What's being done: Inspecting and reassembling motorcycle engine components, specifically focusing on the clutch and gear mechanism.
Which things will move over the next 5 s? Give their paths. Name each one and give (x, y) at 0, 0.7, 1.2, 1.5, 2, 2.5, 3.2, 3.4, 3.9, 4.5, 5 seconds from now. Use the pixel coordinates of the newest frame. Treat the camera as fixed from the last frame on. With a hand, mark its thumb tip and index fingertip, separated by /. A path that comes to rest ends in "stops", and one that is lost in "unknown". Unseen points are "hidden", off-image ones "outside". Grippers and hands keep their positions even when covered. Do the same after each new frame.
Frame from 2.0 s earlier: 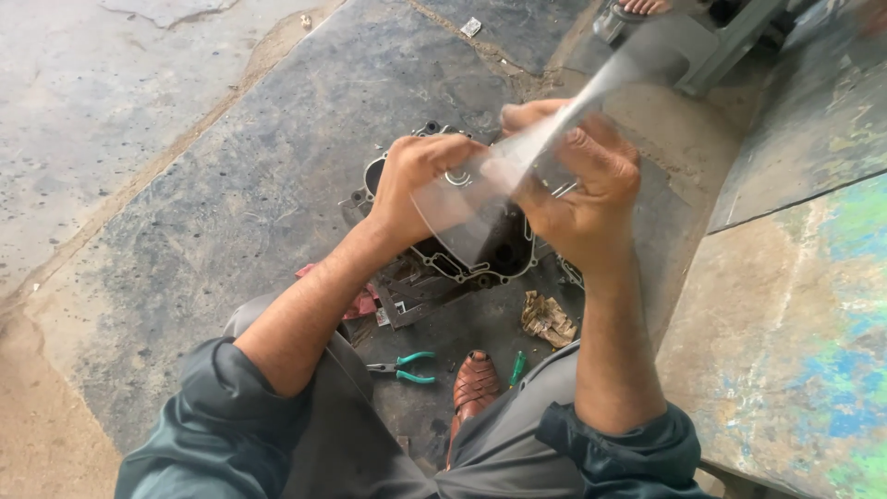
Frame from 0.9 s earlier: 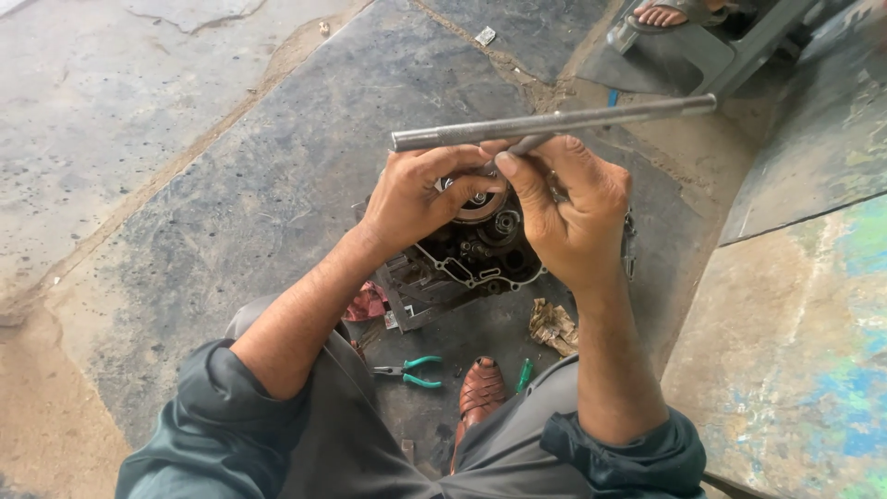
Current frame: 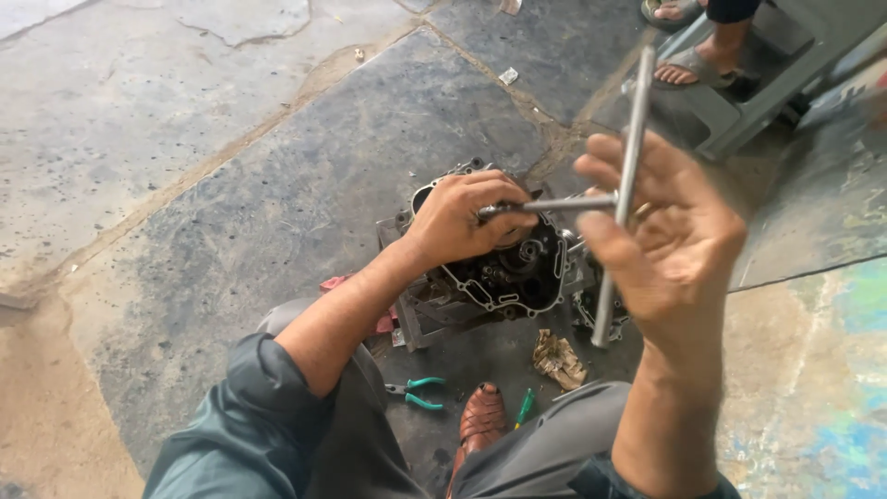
metal T-handle socket wrench: (610, 202) (596, 180) (570, 221) (582, 213) (590, 165) (593, 180) (601, 227) (608, 241) (567, 179) (636, 232) (627, 181)
left hand: (528, 222)/(527, 202) (520, 255)/(517, 165) (510, 256)/(518, 172) (511, 260)/(521, 172) (540, 243)/(536, 166) (533, 218)/(539, 197) (545, 246)/(554, 226) (551, 239)/(559, 214) (549, 207)/(553, 187) (544, 235)/(554, 204) (543, 205)/(559, 185)
right hand: (623, 215)/(636, 138) (570, 174)/(589, 106) (570, 158)/(605, 198) (507, 208)/(574, 210) (680, 176)/(579, 148) (622, 165)/(583, 177) (653, 130)/(596, 175) (669, 125)/(602, 162) (576, 253)/(585, 194) (672, 158)/(609, 219) (685, 127)/(611, 152)

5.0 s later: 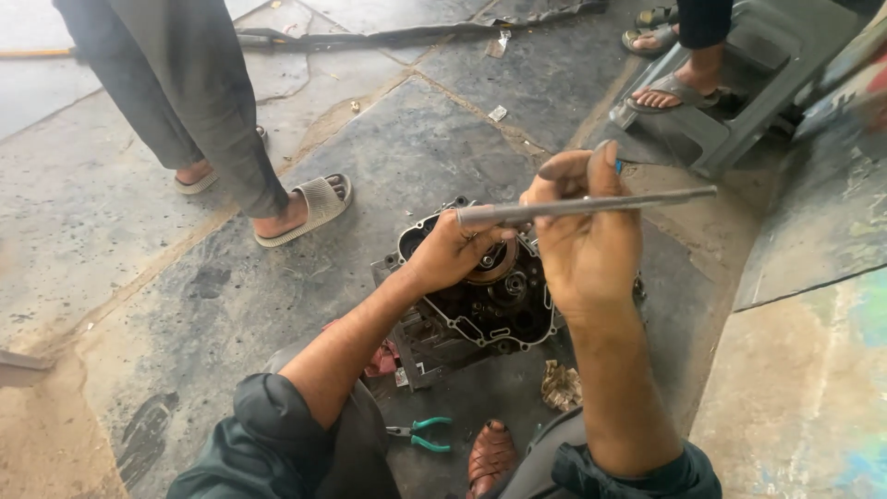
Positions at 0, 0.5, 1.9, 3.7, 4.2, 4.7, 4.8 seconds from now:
metal T-handle socket wrench: (582, 207) (572, 200) (596, 136) (553, 152) (593, 174) (596, 169) (583, 149)
left hand: (512, 235)/(525, 215) (510, 228)/(523, 196) (501, 217)/(513, 193) (501, 268)/(484, 208) (500, 271)/(488, 223) (508, 270)/(492, 211) (510, 274)/(493, 209)
right hand: (618, 152)/(552, 181) (603, 161)/(553, 175) (560, 161)/(619, 111) (586, 137)/(575, 154) (587, 142)/(590, 166) (627, 156)/(592, 160) (623, 161)/(571, 166)

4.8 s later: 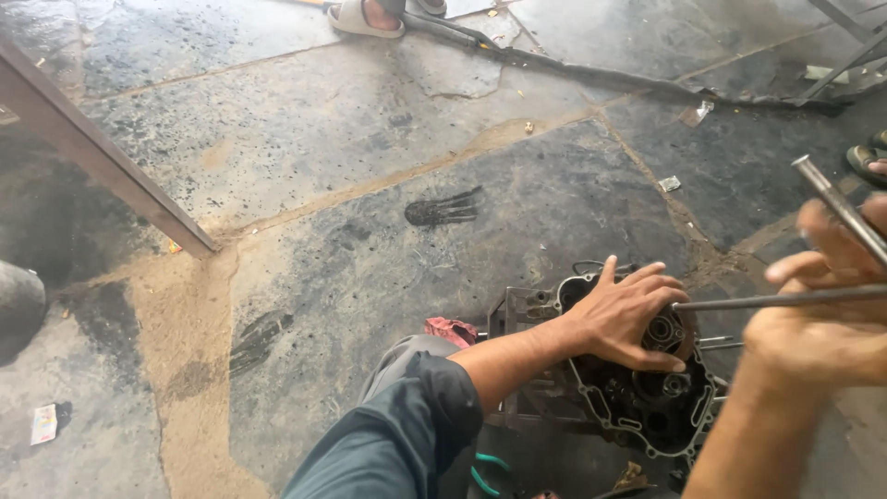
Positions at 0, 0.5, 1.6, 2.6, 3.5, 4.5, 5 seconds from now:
metal T-handle socket wrench: (856, 292) (859, 287) (866, 295) (828, 240) (826, 273) (858, 275) (870, 280)
left hand: (672, 371)/(680, 297) (697, 317)/(732, 288) (706, 315)/(712, 295) (722, 305)/(696, 283) (728, 307)/(702, 282) (728, 311)/(741, 276) (742, 314)/(730, 281)
right hand: outside/(824, 302) outside/(814, 314) (837, 305)/(879, 275) (748, 261)/(769, 249) (734, 278)/(758, 269) (762, 287)/(777, 266) (747, 283)/(776, 267)

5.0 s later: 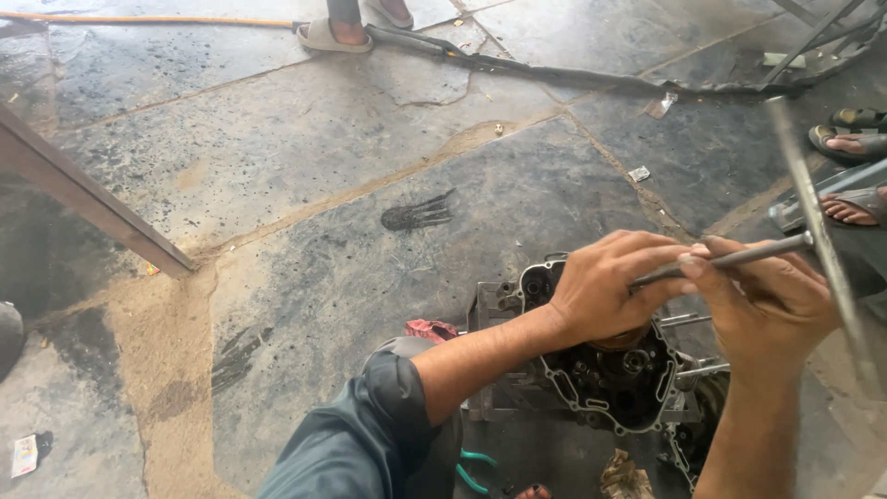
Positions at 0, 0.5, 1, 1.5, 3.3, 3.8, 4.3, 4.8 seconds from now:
metal T-handle socket wrench: (804, 243) (759, 254) (751, 238) (760, 212) (834, 323) (857, 289) (792, 269) (828, 257)
left hand: (692, 287)/(680, 257) (679, 280)/(657, 267) (657, 289)/(672, 265) (669, 294)/(687, 276) (631, 335)/(637, 304) stops
right hand: (697, 258)/(722, 240) (673, 263)/(690, 246) (704, 266)/(712, 228) (707, 262)/(722, 237) (817, 280)/(815, 307) (867, 291)/(782, 281) outside/(773, 289) outside/(785, 274)

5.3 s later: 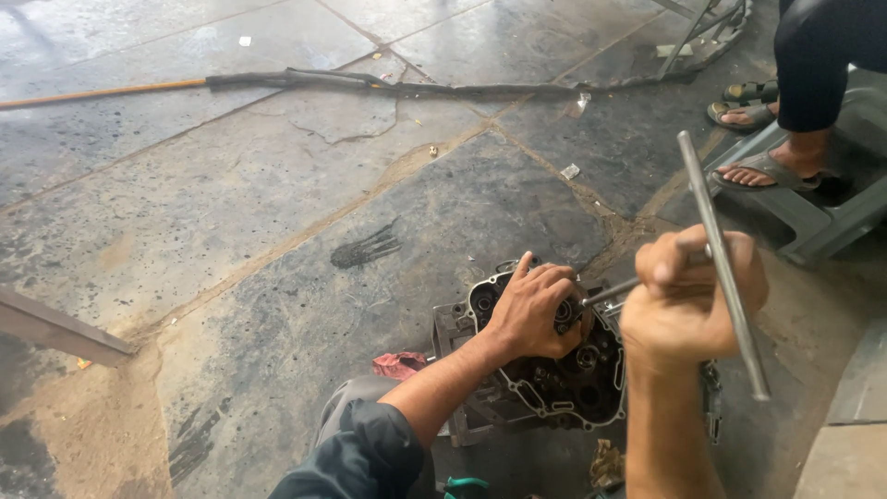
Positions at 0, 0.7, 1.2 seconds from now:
metal T-handle socket wrench: (711, 255) (687, 256) (710, 272)
right hand: (735, 241)/(677, 257) (704, 244)/(646, 259) (798, 222)/(703, 279)

